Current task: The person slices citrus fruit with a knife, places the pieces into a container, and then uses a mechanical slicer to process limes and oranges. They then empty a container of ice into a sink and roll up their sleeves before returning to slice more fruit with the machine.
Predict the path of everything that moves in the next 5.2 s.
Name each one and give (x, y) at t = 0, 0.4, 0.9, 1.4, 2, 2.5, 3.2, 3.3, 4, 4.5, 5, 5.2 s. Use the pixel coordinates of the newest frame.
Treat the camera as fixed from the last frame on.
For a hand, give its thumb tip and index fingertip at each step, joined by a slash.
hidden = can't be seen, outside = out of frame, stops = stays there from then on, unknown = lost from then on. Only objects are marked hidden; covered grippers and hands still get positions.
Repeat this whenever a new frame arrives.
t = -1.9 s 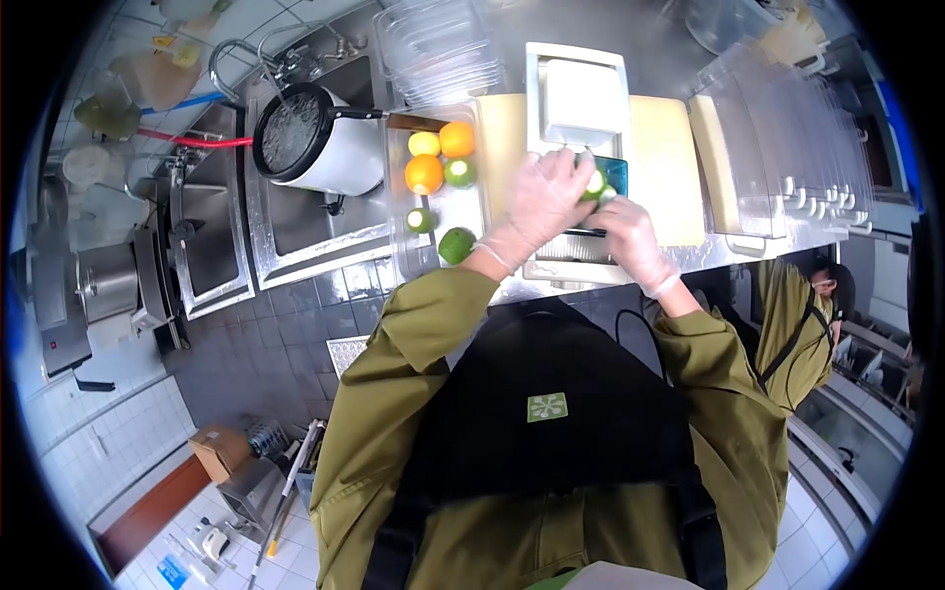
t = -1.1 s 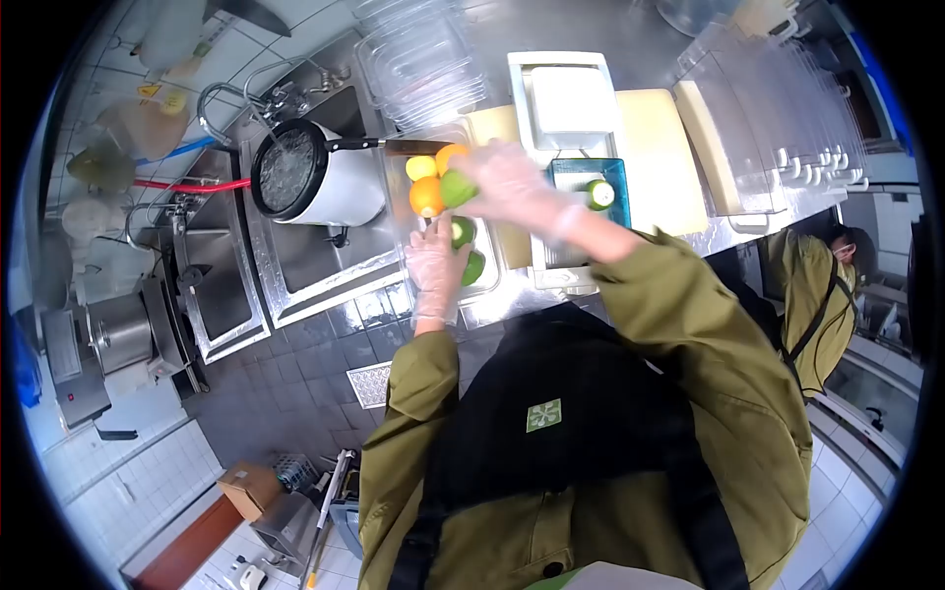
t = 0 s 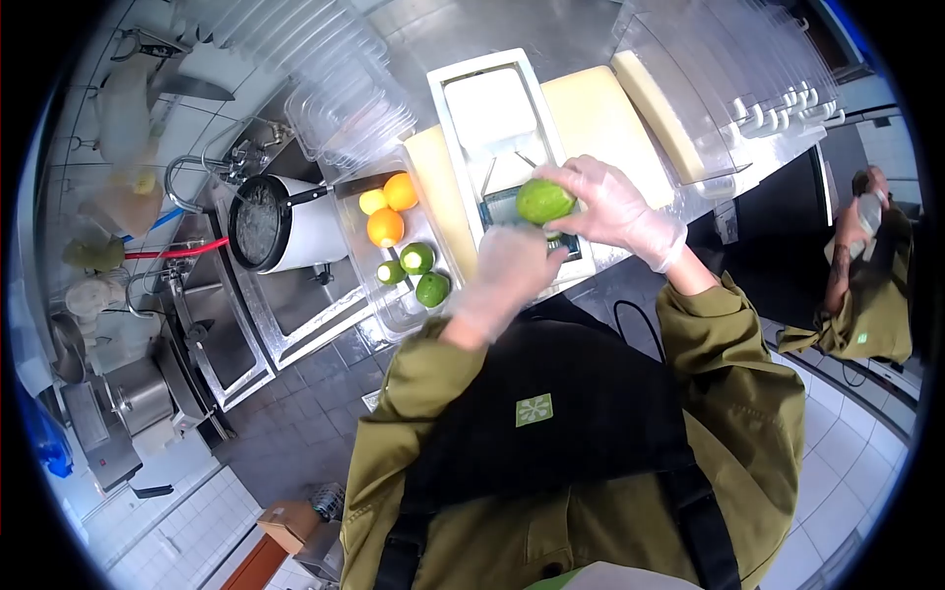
large green lime: (543, 201) (509, 210) (512, 206) (514, 211) (516, 209) (516, 209) hidden hidden hidden hidden hidden hidden
small lime with cut end: (524, 223) (518, 241) (519, 241) (519, 241) (519, 241) (519, 241) hidden hidden hidden hidden hidden hidden
white square slicer pusher lid: (489, 108) (489, 108) (489, 108) (489, 108) (489, 108) (489, 98) (545, 210) (544, 211) (552, 208) stops
left hand: (558, 260)/(536, 240) (539, 286)/(529, 246) (480, 229)/(480, 212) (510, 201)/(482, 182) (528, 239)/(502, 170) (510, 136)/(503, 69) (534, 257)/(554, 174) (535, 257)/(555, 176) (292, 133)/(278, 144) (290, 151)/(274, 157) (502, 300)/(473, 290) (498, 292)/(472, 289)
right hand: (559, 222)/(539, 172) (533, 215)/(532, 206) (540, 203)/(543, 204) (531, 200)/(535, 203) (551, 223)/(554, 180) (558, 283)/(590, 234) (569, 265)/(579, 226) (571, 264)/(580, 228) (572, 239)/(569, 219) (590, 218)/(593, 203) (645, 200)/(638, 203) (648, 196)/(642, 201)

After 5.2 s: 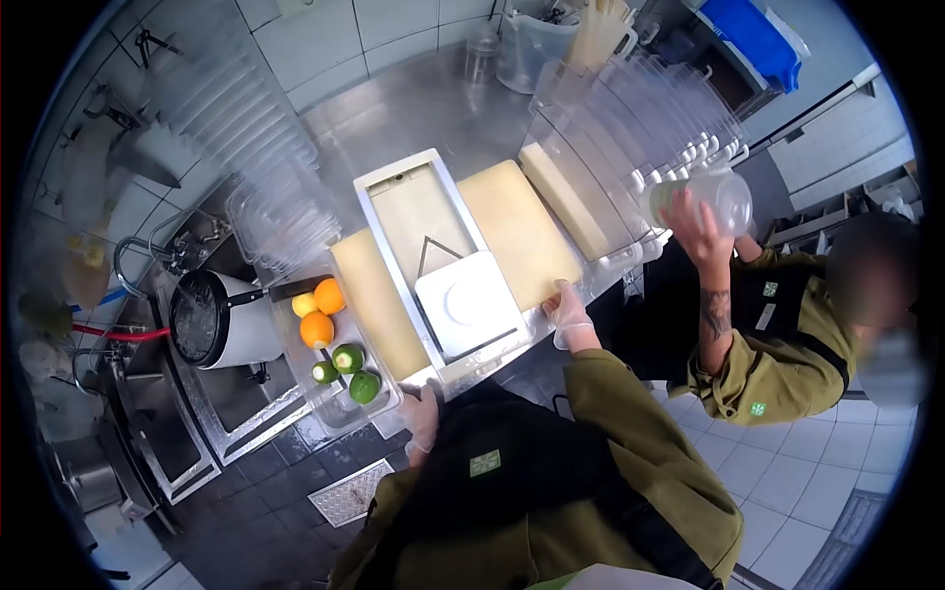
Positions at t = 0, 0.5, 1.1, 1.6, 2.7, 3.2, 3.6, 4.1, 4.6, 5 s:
tall stack of clear plastic tubs: (229, 103) (229, 103) (229, 103) (229, 103) (259, 100) (250, 102) (247, 98) (219, 128) (234, 111) (234, 111)
left hand: (426, 384)/(402, 384) (417, 375)/(414, 368) (428, 357)/(409, 366) (292, 308)/(293, 288) (172, 202)/(184, 197) (178, 132)/(204, 136) (176, 146)/(198, 145) (164, 151)/(190, 159) (340, 385)/(345, 354) (450, 391)/(415, 370)
right hand: (557, 278)/(552, 283) (560, 276)/(559, 284) (562, 270)/(557, 281) (559, 275)/(555, 284) (307, 104)/(321, 122) (303, 117)/(302, 140) (309, 117)/(310, 137) (282, 142)/(288, 147) (594, 195)/(573, 181) (553, 290)/(542, 297)

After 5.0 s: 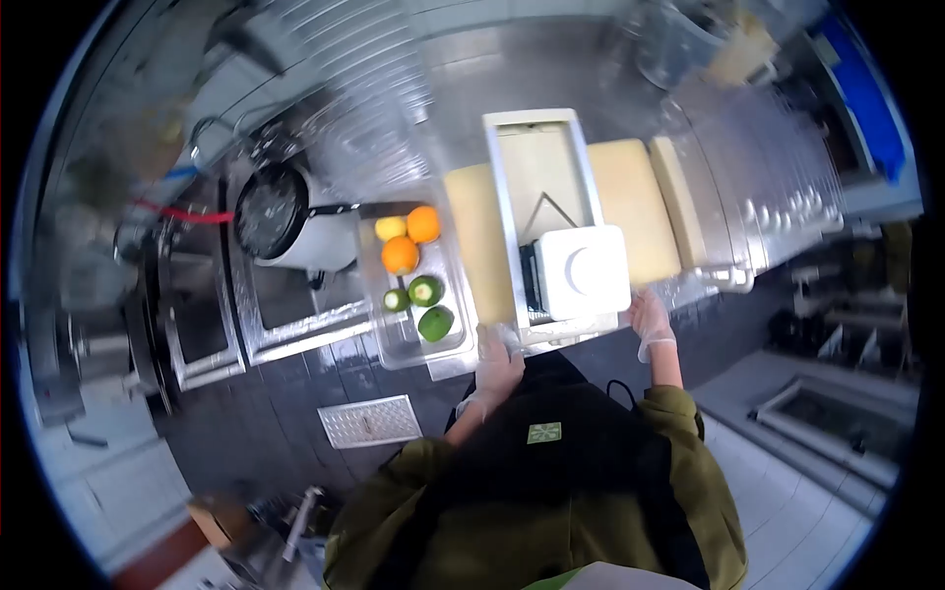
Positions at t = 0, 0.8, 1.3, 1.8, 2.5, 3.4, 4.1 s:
steel insulated bucket with black rim: (294, 220) (294, 220) (294, 220) (294, 220) (294, 220) (292, 214) (287, 237)
left hand: (517, 353)/(490, 322) (508, 322)/(480, 305) (255, 149)/(260, 141) (312, 123)/(314, 115) (271, 264)/(263, 250) (260, 246)/(262, 247) (276, 279)/(275, 278)
right hand: (641, 287)/(628, 290) (637, 266)/(630, 273) (653, 304)/(643, 301) (629, 389)/(615, 380) (581, 367)/(571, 366) (298, 190)/(308, 183) (295, 207)/(307, 200)

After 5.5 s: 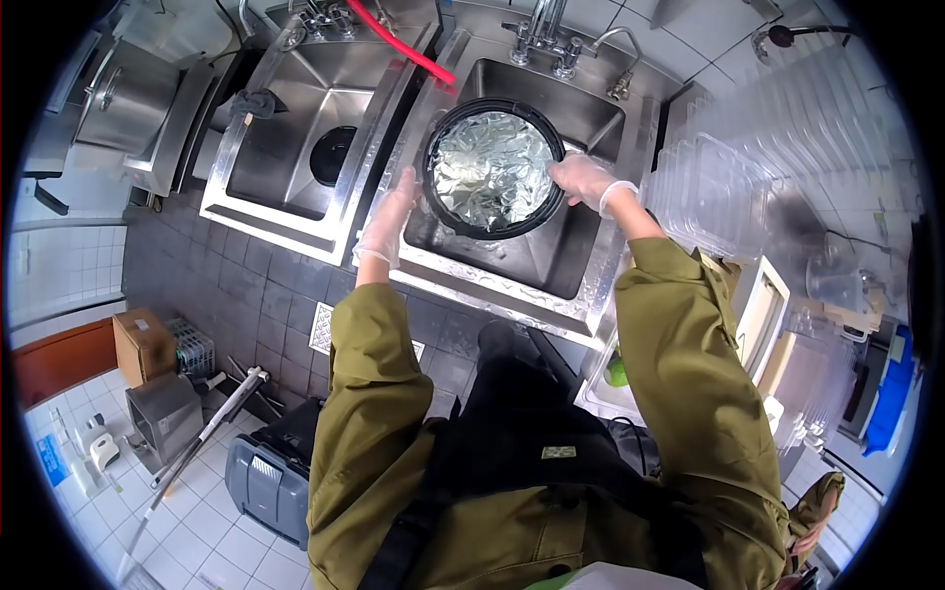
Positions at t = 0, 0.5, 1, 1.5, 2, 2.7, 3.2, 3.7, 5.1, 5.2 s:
white square slicer pusher lid: (758, 420) (758, 420) (758, 420) (758, 420) (758, 420) (758, 420) (758, 420) (758, 420) (779, 293) (780, 287)
white V-blade fruit slicer: (759, 324) (759, 324) (759, 324) (759, 324) (759, 324) (759, 324) (759, 324) (759, 324) (781, 282) (780, 276)
pale yellow cutting board: (751, 330) (751, 330) (751, 330) (751, 330) (751, 330) (751, 330) (751, 330) (761, 365) (751, 269) (751, 263)
steel insulated bucket with black rim: (493, 170) (484, 181) (508, 158) (537, 139) (561, 153) stops
left hand: (409, 168)/(418, 185) (400, 181)/(410, 184) (452, 173)/(433, 152) (482, 143)/(455, 127) (483, 226)/(478, 195) (681, 408)/(677, 401) (668, 377)/(650, 366) (678, 368)/(656, 355) (705, 280)/(683, 265) (711, 276)/(685, 260)
right hand: (548, 169)/(555, 177) (543, 190)/(546, 195) (562, 157)/(566, 164) (594, 120)/(607, 125) (631, 316)/(629, 288) (708, 421)/(698, 413) (730, 405)/(718, 400) (735, 394)/(722, 395) (768, 328)/(755, 323) (766, 324)/(756, 319)

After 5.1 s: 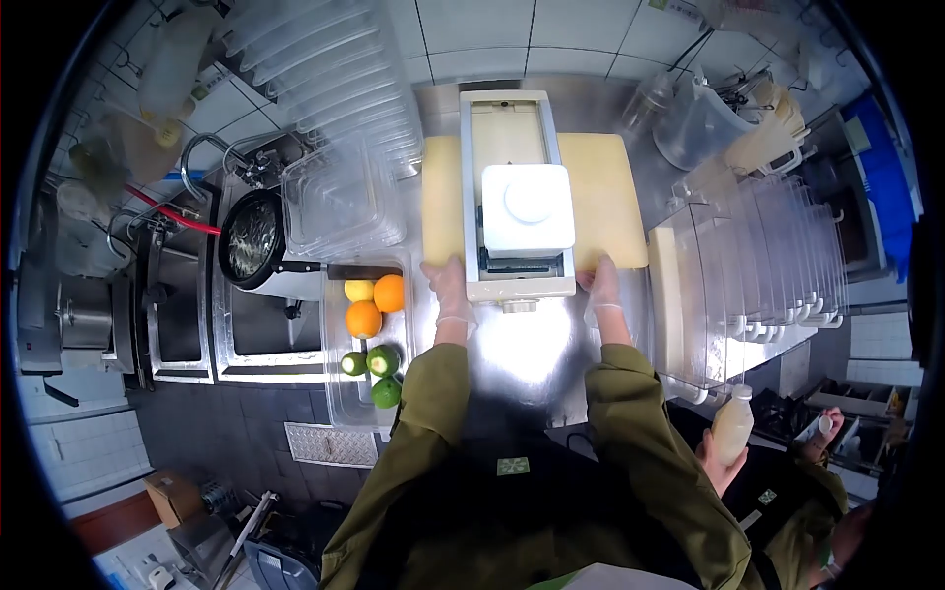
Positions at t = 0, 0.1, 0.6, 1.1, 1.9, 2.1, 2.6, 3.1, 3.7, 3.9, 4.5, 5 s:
white square slicer pusher lid: (527, 206) (527, 199) (525, 166) (520, 158) (526, 167) (526, 166) (507, 110) (489, 62) (499, 117) (514, 164) (487, 57) (510, 144)
white V-blade fruit slicer: (514, 195) (513, 189) (510, 172) (514, 178) (514, 175) (511, 170) (521, 180) (525, 165) (518, 175) (519, 174) (520, 164) (518, 177)
pale yellow cutting board: (532, 202) (531, 197) (529, 175) (530, 177) stops
left hand: (453, 256)/(431, 258) (455, 250)/(430, 252) (458, 230)/(431, 237) (460, 208)/(424, 197) (560, 167)/(551, 139) (558, 169)/(554, 139) (549, 124)/(552, 106) (527, 57)/(527, 44) (538, 105)/(526, 95) (562, 151)/(562, 138) (524, 39)/(516, 38) (545, 134)/(547, 119)
right hand: (605, 247)/(590, 252) (602, 245)/(590, 247) (593, 222)/(584, 222) (593, 230)/(583, 233) (566, 230)/(571, 224) (567, 220)/(574, 226) (559, 222)/(571, 228) (557, 226)/(568, 229) (572, 210)/(571, 228) stops

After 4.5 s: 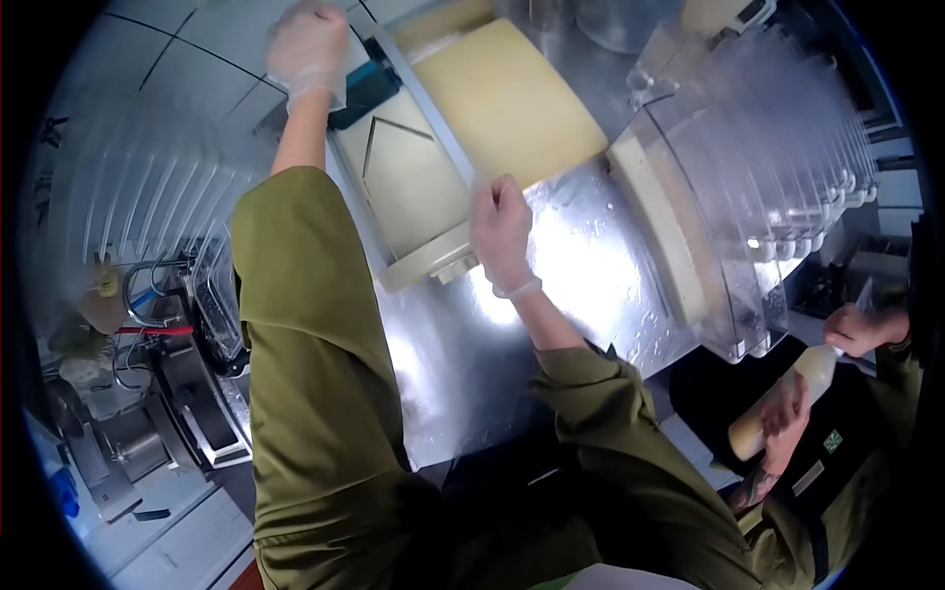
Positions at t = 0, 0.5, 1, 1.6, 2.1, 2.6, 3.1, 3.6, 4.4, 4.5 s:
white square slicer pusher lid: (314, 44) (365, 140) (341, 97) (305, 47) (365, 146) (336, 97) (318, 61) stops
white V-blade fruit slicer: (396, 150) (397, 170) (406, 169) (400, 157) (398, 168) (411, 162) (403, 160) (404, 166) stops
left hand: (319, 8)/(319, 10) (363, 124)/(352, 105) (393, 74)/(371, 62) (330, 12)/(317, 4) (369, 131)/(355, 110) (385, 73)/(369, 60) (355, 32)/(340, 21) (353, 38)/(342, 24) stops
right hand: (481, 182)/(490, 201) (478, 182)/(490, 200) (481, 184)/(490, 205) (480, 187)/(486, 202) (479, 184)/(487, 204) (479, 190)/(487, 204) (493, 153)/(488, 144) (412, 117)/(405, 117) (451, 99)/(439, 107) (438, 102)/(419, 110)

